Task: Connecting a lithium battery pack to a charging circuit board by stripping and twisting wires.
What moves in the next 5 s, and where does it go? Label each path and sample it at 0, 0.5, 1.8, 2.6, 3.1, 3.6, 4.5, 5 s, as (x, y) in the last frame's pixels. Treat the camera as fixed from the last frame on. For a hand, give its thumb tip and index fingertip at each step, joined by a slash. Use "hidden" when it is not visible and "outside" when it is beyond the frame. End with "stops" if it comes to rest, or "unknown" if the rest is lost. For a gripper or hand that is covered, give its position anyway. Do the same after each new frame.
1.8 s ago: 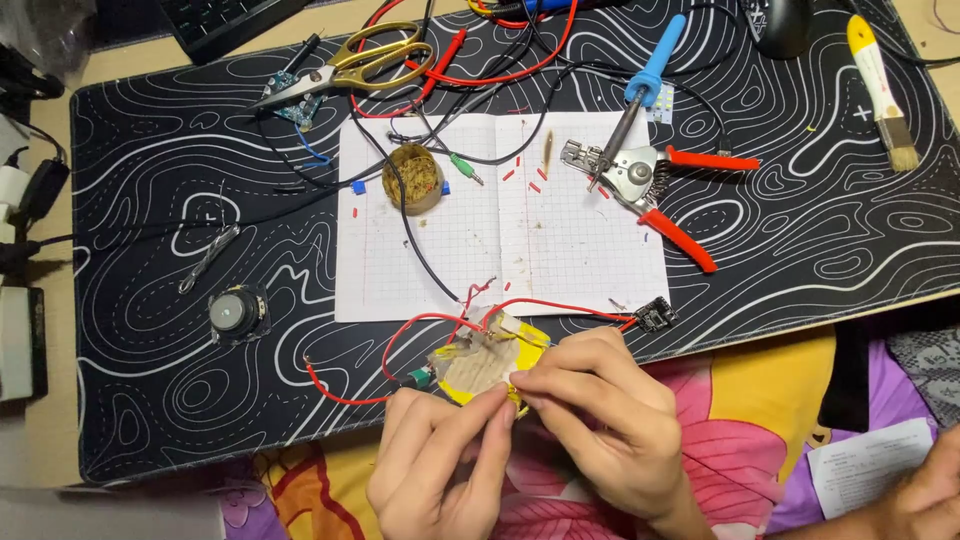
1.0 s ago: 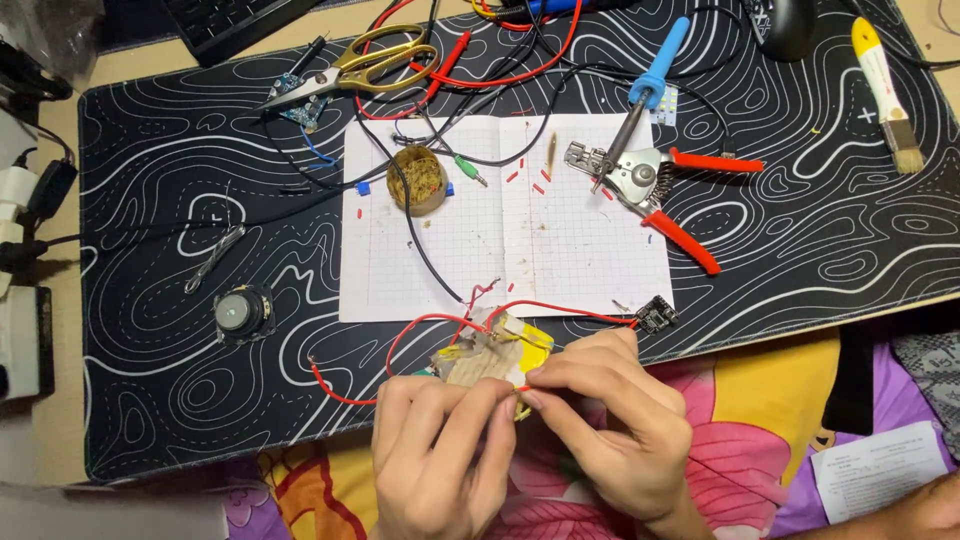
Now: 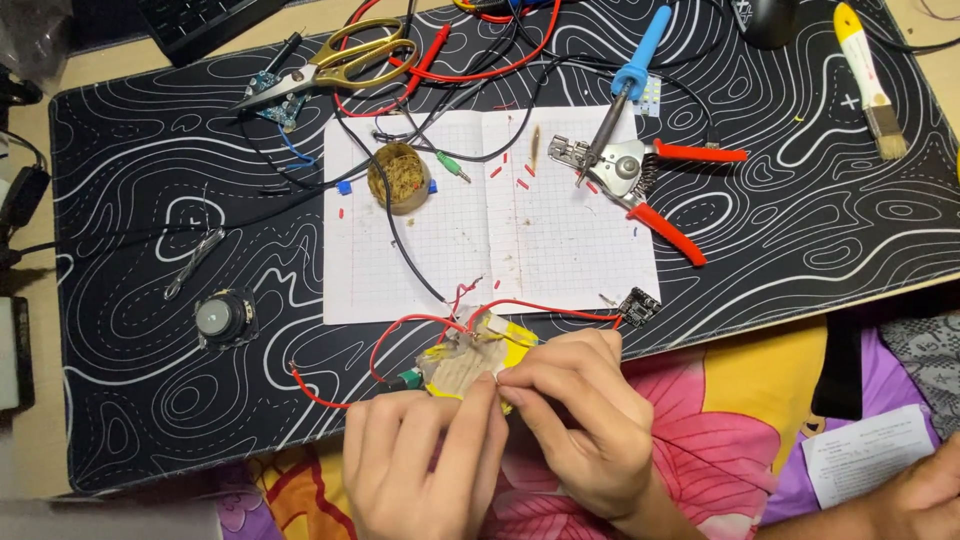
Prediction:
yellow-taped lithium battery pack: (475, 357) (478, 359) (476, 357) (476, 353) (476, 355) (475, 359) (479, 382) (477, 383)
green knob module with red wires: (405, 380) (405, 380) (405, 380) (405, 380) (405, 380) (405, 380) (383, 380) (371, 380)
left hand: (490, 388)/(490, 380) (491, 383)/(488, 381) (495, 405)/(492, 371) (492, 392)/(492, 375) (494, 394)/(492, 372) (500, 401)/(494, 389) (493, 405)/(433, 370) (470, 420)/(438, 373)
right hand: (507, 383)/(509, 375) (510, 386)/(507, 374) (514, 384)/(520, 378) (522, 379)/(513, 367) (523, 379)/(516, 374) (519, 391)/(515, 384) (517, 387)/(520, 321) (506, 363)/(464, 314)

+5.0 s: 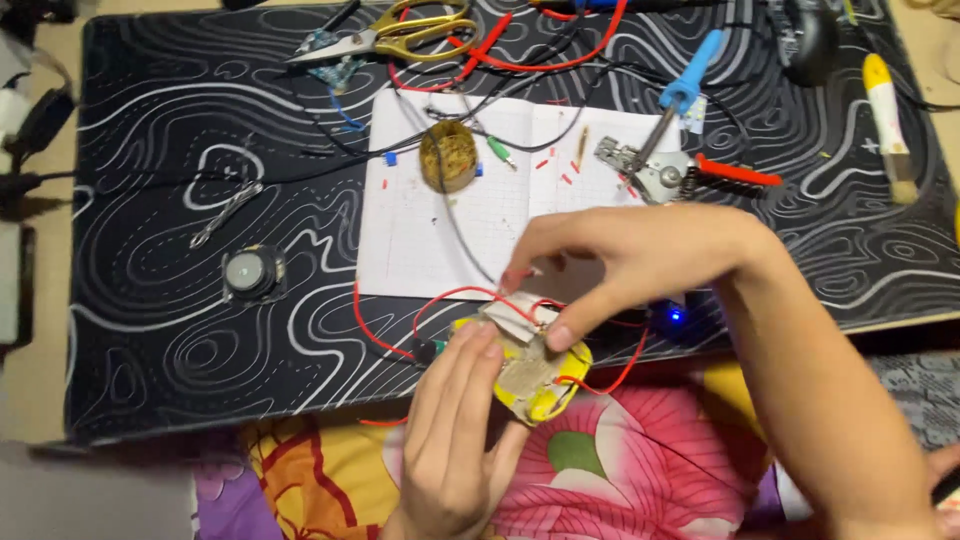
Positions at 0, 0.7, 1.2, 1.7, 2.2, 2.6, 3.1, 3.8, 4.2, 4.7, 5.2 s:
yellow-taped lithium battery pack: (526, 364) (533, 363) (543, 366) (543, 362) (543, 365) (531, 349) (520, 353) (513, 348) (506, 354) stops
black cable with thin stripped leads: (459, 246) (459, 246) (459, 246) (459, 246) (459, 246) (459, 246) (459, 246) (449, 246) (431, 246) (418, 252) (401, 194)
left hand: (519, 400)/(494, 350) (523, 404)/(503, 351) (511, 411)/(518, 352) (512, 406)/(518, 350) (512, 406)/(513, 352) (527, 390)/(484, 316) (513, 401)/(468, 354) (510, 257)/(512, 265) (478, 242)/(483, 247) (447, 249)/(455, 249) (453, 249)/(458, 245)
right hand: (557, 348)/(508, 298) (557, 326)/(502, 320) (565, 334)/(539, 313) (566, 333)/(517, 315) (565, 328)/(506, 314) (595, 269)/(580, 267) (579, 293)/(572, 286) (566, 382)/(566, 355) (547, 331)/(540, 306) (558, 368)/(553, 346) (560, 382)/(552, 337)

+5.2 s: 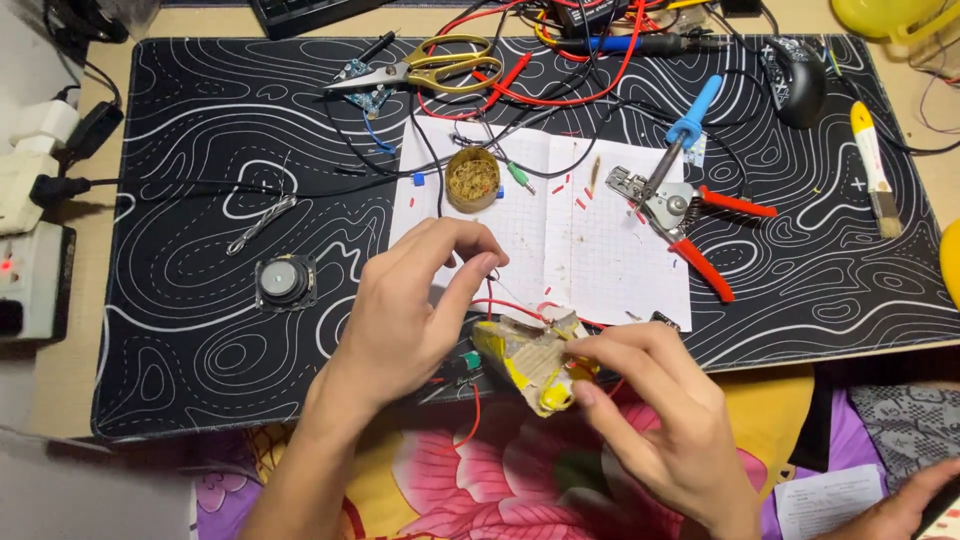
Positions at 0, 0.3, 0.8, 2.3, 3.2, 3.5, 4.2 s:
yellow-taped lithium battery pack: (533, 360) (537, 356) (569, 318) (553, 299) (548, 303) (548, 303) (539, 306)
green knob module with red wires: (468, 363) (467, 361) (466, 363) (468, 337) (460, 343) (460, 343) (491, 368)
black cable with thin stripped leads: (441, 210) (426, 206) (421, 202) (428, 235) (440, 248) (442, 247) (473, 267)
left hand: (488, 261)/(492, 258) (479, 256)/(481, 253) (463, 257)/(466, 251) (470, 211)/(477, 206) (465, 240)/(468, 223) (482, 233)/(481, 222) (490, 286)/(503, 269)
right hand: (581, 388)/(574, 346) (535, 403)/(582, 310) (565, 362)/(629, 282) (574, 284)/(572, 264) (477, 234)/(473, 217) (504, 249)/(507, 229) (526, 259)/(526, 251)

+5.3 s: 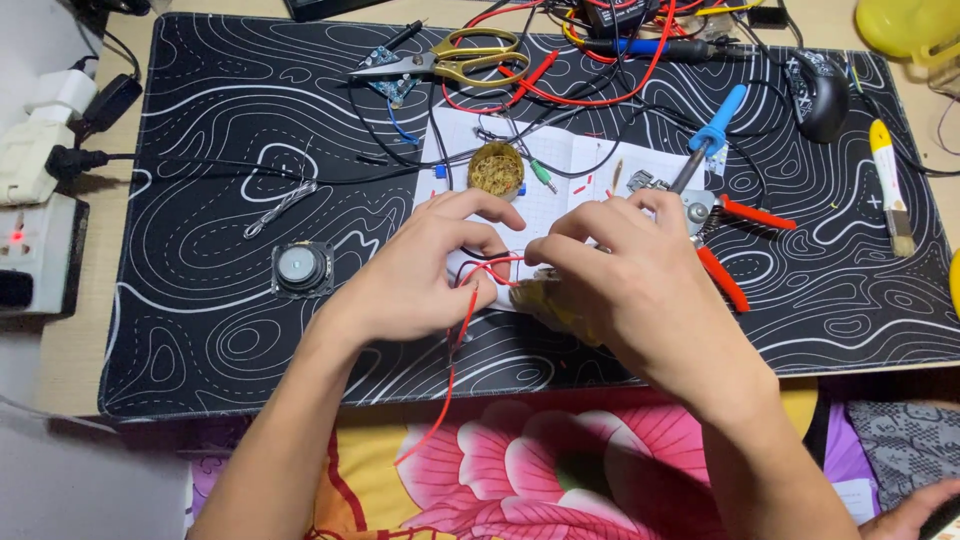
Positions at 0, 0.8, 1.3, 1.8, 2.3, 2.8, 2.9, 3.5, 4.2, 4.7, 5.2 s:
yellow-taped lithium battery pack: (555, 306) (570, 299) (588, 292) (620, 283) (618, 293) (621, 292) (620, 294) (627, 299) stops
small black charging circuit board: hidden (656, 233) (652, 234) (663, 233) (664, 232) (664, 232) (664, 232) (664, 232) (684, 254) stops
green knob module with red wires: (454, 337) (448, 314) hidden hidden hidden hidden hidden hidden hidden hidden hidden
black cable with thin stripped leads: (465, 266) (512, 234) stops
left hand: (483, 282)/(492, 282) (495, 278)/(518, 240) (560, 368)/(564, 345) (596, 314)/(602, 303) (591, 317)/(599, 305) (600, 314)/(604, 304) (601, 309)/(608, 289) (623, 307)/(625, 294) (620, 309)/(631, 285) (618, 304)/(622, 282) (623, 312)/(634, 291)
right hand: (539, 283)/(534, 259) (552, 302)/(568, 293) (593, 314)/(599, 295) (620, 316)/(619, 303) (636, 336)/(645, 316) (649, 313)/(647, 289) (633, 311)/(629, 293) (629, 317)/(619, 301) (631, 302)/(631, 302) (632, 311)/(630, 303) (639, 316)/(643, 317)

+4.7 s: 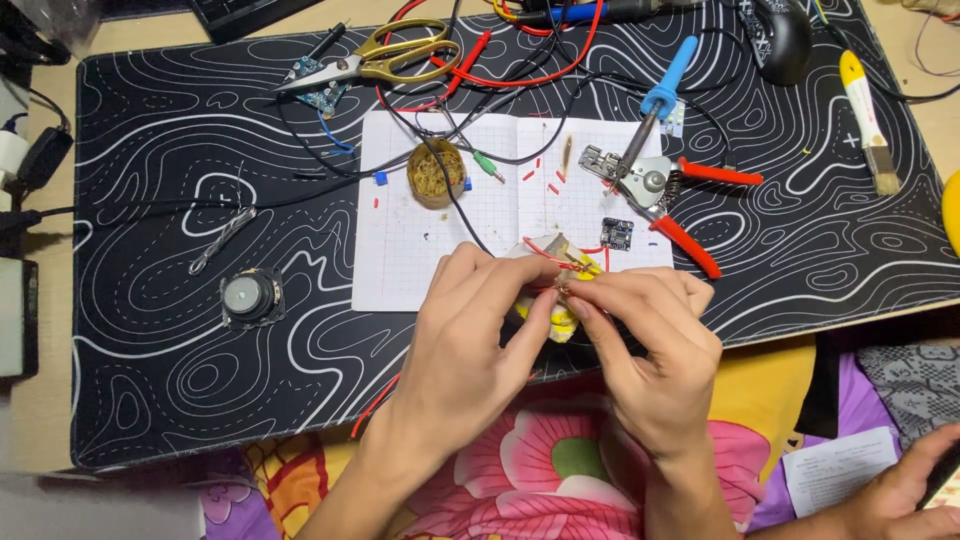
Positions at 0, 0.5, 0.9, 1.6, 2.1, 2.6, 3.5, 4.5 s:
left hand: (552, 295)/(553, 272) (558, 304)/(565, 281) (560, 302)/(565, 281) (546, 300)/(555, 279) (545, 295)/(548, 274) (542, 296)/(543, 269) (540, 304)/(531, 278) (527, 280)/(529, 267)
right hand: (575, 299)/(572, 291) (586, 302)/(591, 302) (588, 297)/(592, 298) (655, 284)/(635, 287) (601, 313)/(580, 295) (568, 293)/(562, 278) (567, 295)/(566, 284) (558, 283)/(556, 281)

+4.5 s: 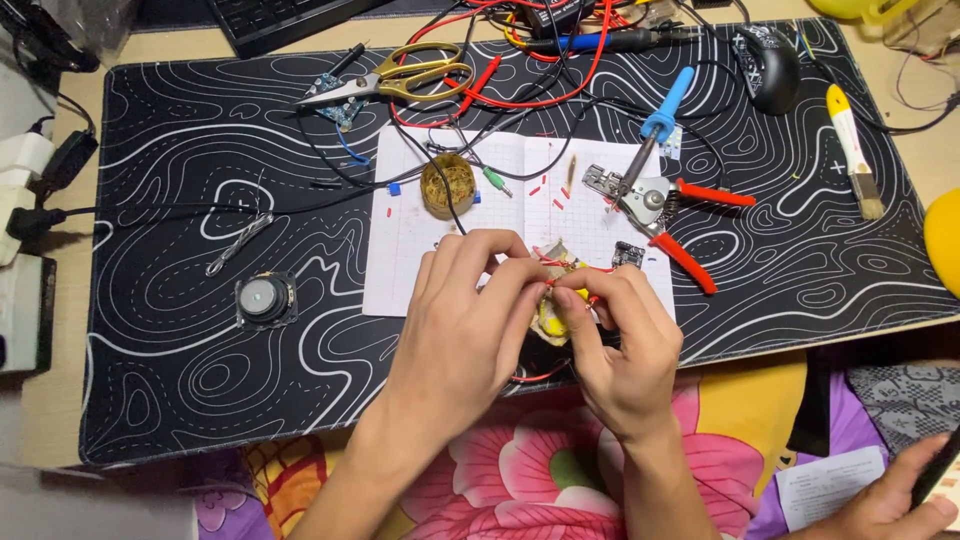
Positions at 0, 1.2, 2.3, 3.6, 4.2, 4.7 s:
small black charging circuit board: (629, 255) (629, 255) (629, 255) (629, 255) (631, 209) (572, 201)
black cable with thin stripped leads: (456, 220) (456, 220) (453, 207) (427, 189) (454, 167) (457, 157)
left hand: (539, 285)/(540, 273) (546, 293)/(552, 276) (499, 255)/(510, 250) (548, 272)/(549, 235) (549, 253)/(557, 247) (506, 236)/(521, 231)
right hand: (566, 290)/(563, 289) (580, 290)/(575, 290) (578, 273)/(575, 270) (577, 263)/(571, 256) (577, 266)/(572, 263) (604, 265)/(597, 261)

